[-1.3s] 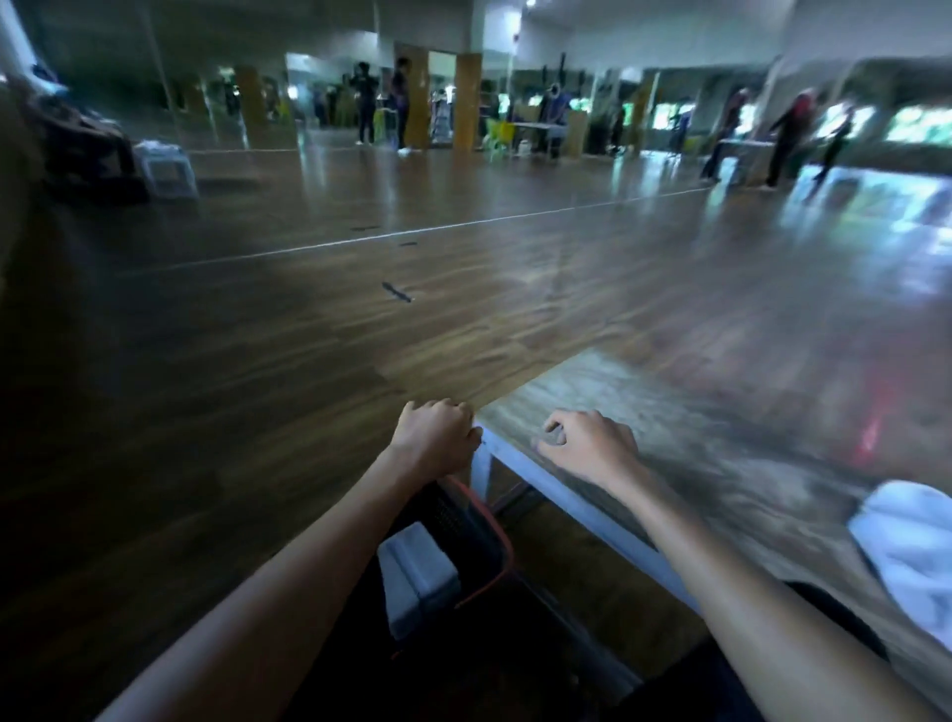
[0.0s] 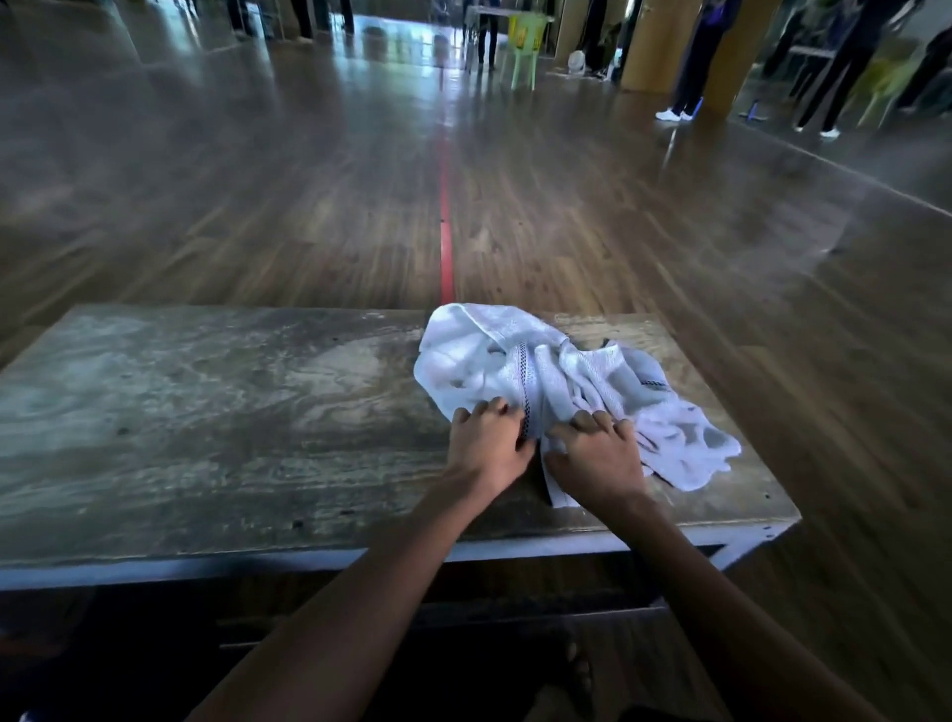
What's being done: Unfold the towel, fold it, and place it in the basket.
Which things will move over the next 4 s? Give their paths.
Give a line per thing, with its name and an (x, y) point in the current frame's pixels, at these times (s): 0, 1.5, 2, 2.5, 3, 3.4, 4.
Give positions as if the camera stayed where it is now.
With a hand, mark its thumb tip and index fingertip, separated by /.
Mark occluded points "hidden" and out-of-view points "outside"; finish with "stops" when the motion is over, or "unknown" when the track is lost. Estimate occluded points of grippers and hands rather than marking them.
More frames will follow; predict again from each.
white towel with checkered stripe: (491, 365) (448, 380) (427, 398) (373, 231) (389, 111) outside (374, 113)
left hand: (532, 432)/(517, 419) (434, 482)/(427, 485) (346, 377)/(349, 386) outside unknown
right hand: (560, 465)/(564, 458) (469, 488)/(463, 459) (414, 362)/(423, 372) outside outside unknown

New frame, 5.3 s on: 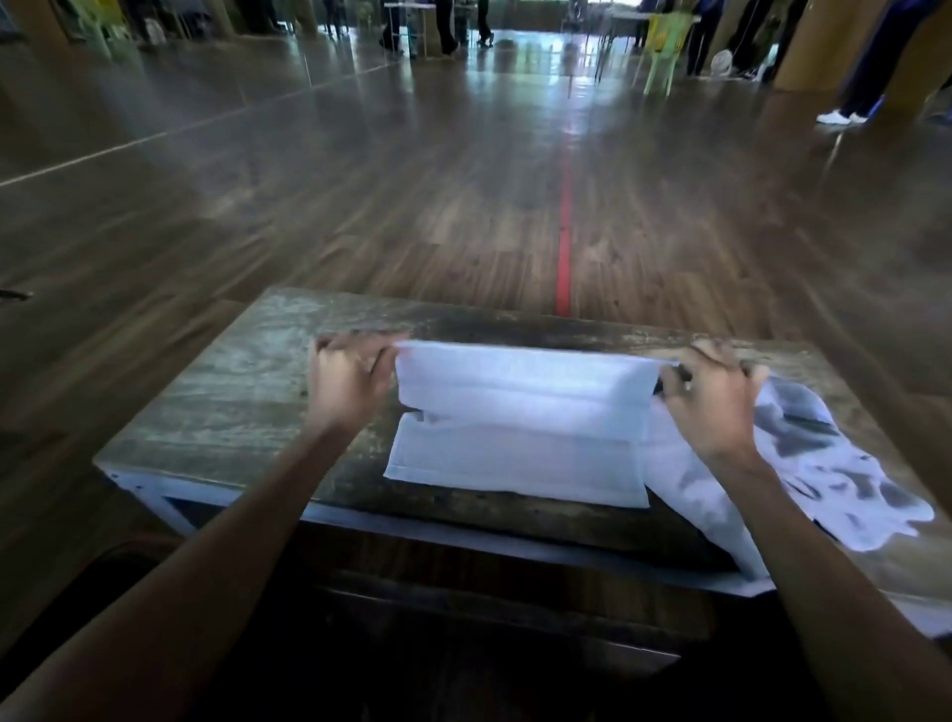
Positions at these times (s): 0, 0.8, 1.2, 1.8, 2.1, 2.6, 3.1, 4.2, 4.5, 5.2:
white towel with checkered stripe: (524, 421) (523, 426) (519, 432) (513, 454) (511, 452) (509, 455) (517, 449) (534, 464) (539, 435) (536, 477)
left hand: (394, 346)/(403, 340) (390, 450)/(400, 442) (408, 512)/(403, 471) (383, 511)/(382, 498) (377, 488)/(378, 491) (365, 532)/(373, 495) (383, 482)/(382, 476) (356, 280)/(374, 287) (391, 314)/(404, 319) (409, 511)/(410, 498)
right hand: (675, 372)/(652, 372) (658, 465)/(647, 463) (639, 503)/(631, 488) (647, 533)/(630, 516) (652, 513)/(644, 510) (625, 564)/(630, 524) (651, 517)/(651, 514) (741, 306)/(729, 310) (715, 330)/(703, 333) (671, 528)/(669, 517)

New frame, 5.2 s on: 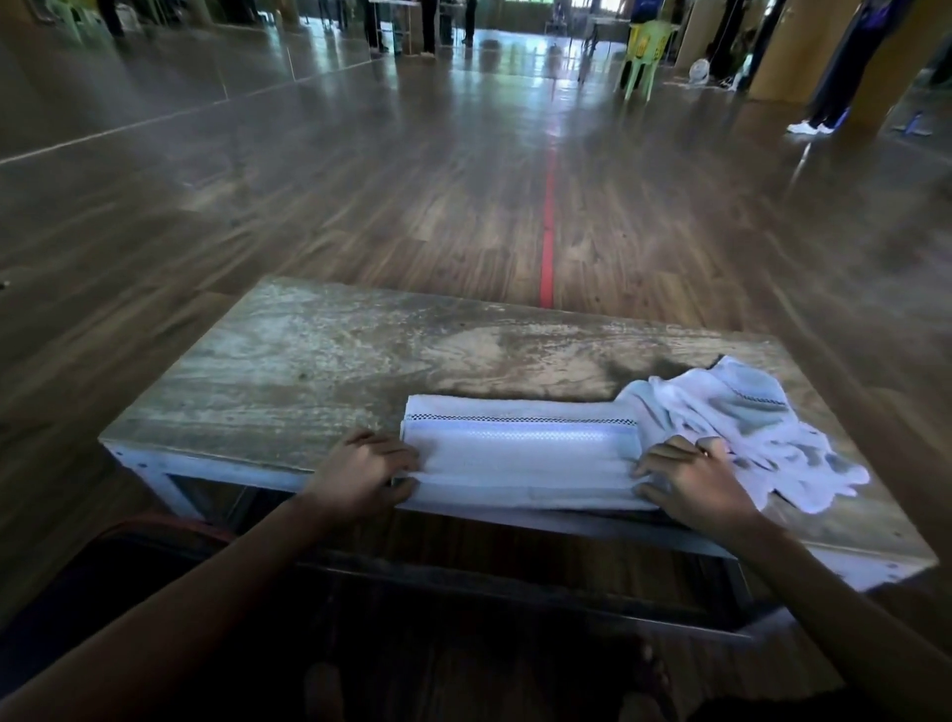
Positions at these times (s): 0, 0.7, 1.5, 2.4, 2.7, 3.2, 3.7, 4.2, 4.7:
white towel with checkered stripe: (524, 451) (518, 431) (517, 433) (508, 465) (497, 440) (495, 439) (495, 441) stops
left hand: (407, 482)/(407, 471) (403, 455)/(406, 450) (402, 431)/(401, 420) (386, 396)/(394, 397) (388, 382)/(391, 394) (475, 411)/(470, 393) (440, 411)/(417, 397) (509, 452)/(500, 422) (623, 484)/(606, 467)
right hand: (644, 495)/(643, 486) (635, 468)/(635, 467) (649, 460)/(646, 453) (640, 417)/(636, 425) (608, 392)/(604, 398) (513, 413)/(515, 396) (536, 431)/(574, 393) (564, 417)/(574, 408) (597, 400)/(592, 391)

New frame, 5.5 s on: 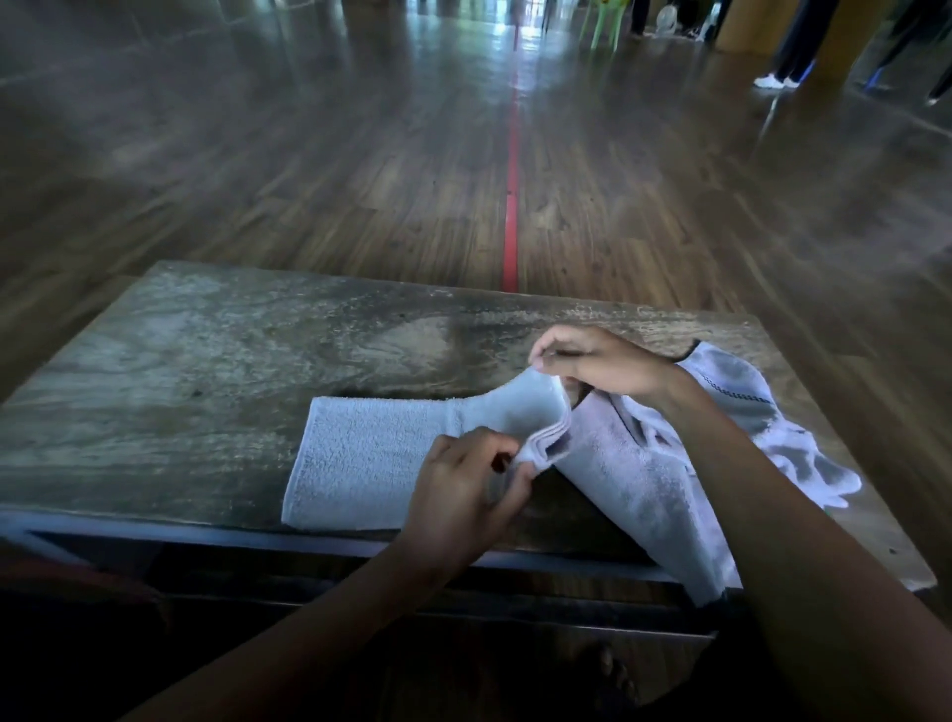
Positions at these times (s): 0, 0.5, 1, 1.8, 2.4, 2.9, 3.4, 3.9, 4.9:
white towel with checkered stripe: (424, 459) (381, 456) (363, 466) (406, 491) (427, 505) (430, 499) (431, 504) (451, 447) (433, 442)
left hand: (527, 463)/(514, 460) (366, 514)/(323, 480) (284, 489)/(265, 499) (329, 435)/(342, 431) (378, 429)/(384, 425) (370, 428)/(377, 433) (402, 481)/(394, 451) (429, 420)/(415, 379) (417, 495)/(415, 504)
right hand: (532, 365)/(529, 364) (359, 382)/(351, 372) (311, 394)/(307, 397) (439, 421)/(446, 423) (480, 442)/(490, 438) (478, 430)/(482, 431) (444, 497)/(479, 454) (455, 436)/(479, 382) (416, 429)/(432, 376)

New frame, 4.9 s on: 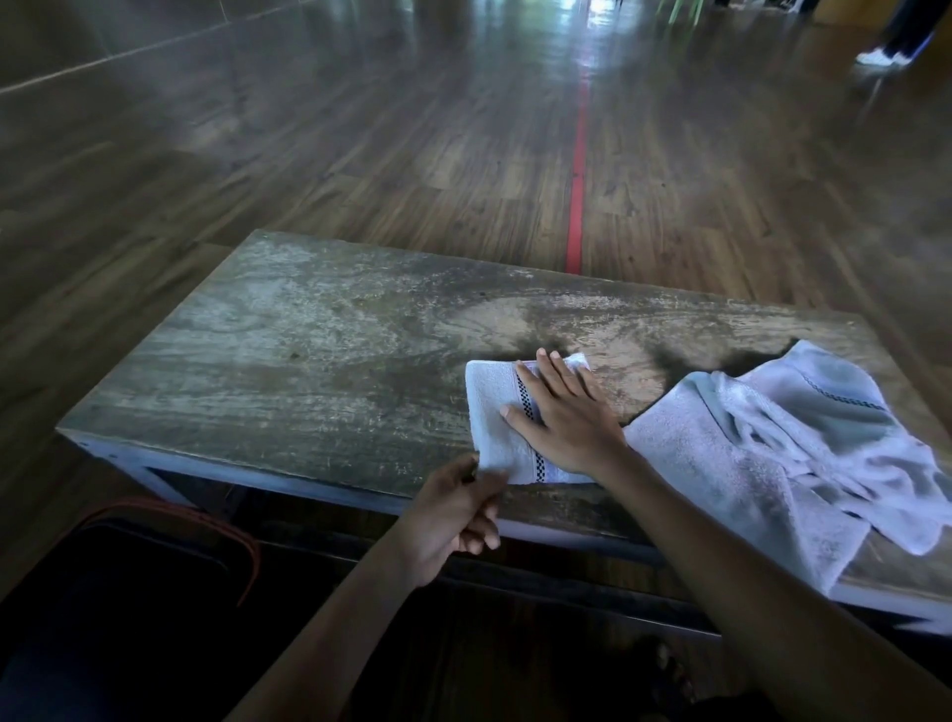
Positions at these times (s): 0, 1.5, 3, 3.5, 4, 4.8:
left hand: (514, 471)/(509, 479) (557, 433)/(545, 392) (526, 431)/(501, 397) (516, 403)/(503, 359) (498, 384)/(465, 344) (456, 398)/(435, 360)
right hand: (506, 407)/(521, 356) (613, 482)/(618, 460) (555, 428)/(548, 392) (569, 403)/(584, 357) (578, 379)/(602, 382) (593, 380)/(597, 346)

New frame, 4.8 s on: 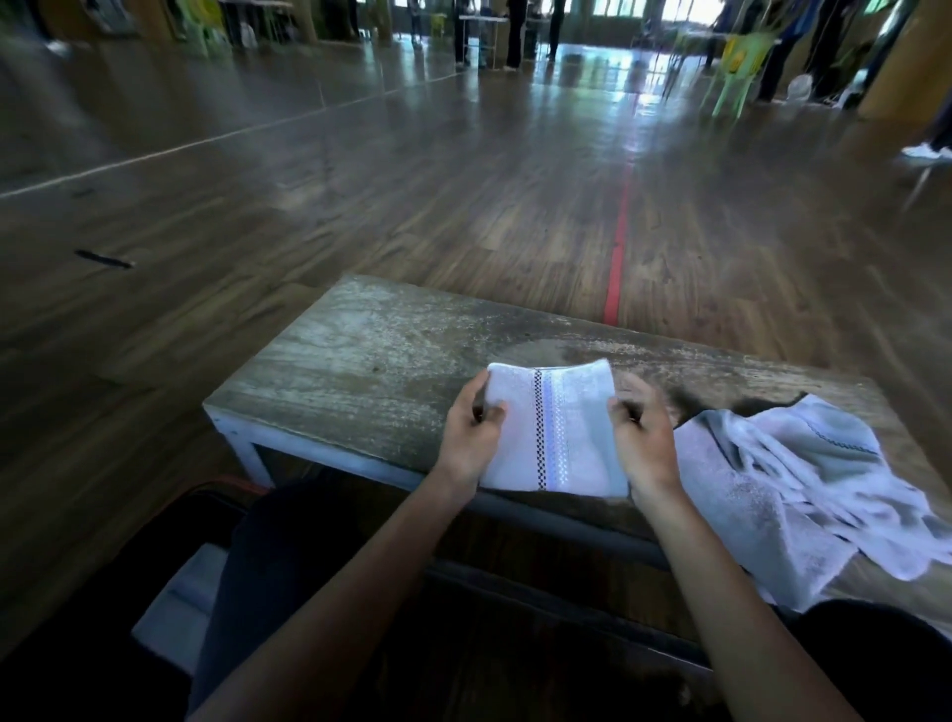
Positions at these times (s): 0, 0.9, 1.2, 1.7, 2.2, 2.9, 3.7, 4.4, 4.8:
white towel with checkered stripe: (552, 427) (98, 542) (118, 588) (171, 591) (187, 597) (195, 603) (109, 635) (109, 635) hidden
left hand: (504, 402)/(490, 374) (24, 553)/outside (43, 627)/(6, 606) (129, 630)/(101, 621) (151, 632)/(122, 631) (177, 619)/(149, 609) (80, 541)/(63, 548) (438, 409)/(416, 388) (677, 467)/(657, 438)
right hand: (613, 398)/(617, 372) (207, 461)/(170, 437) (184, 525)/(153, 508) (209, 548)/(190, 537) (220, 555)/(202, 545) (197, 593)/(211, 551) (116, 525)/(131, 482) (492, 422)/(507, 392) (757, 500)/(771, 476)

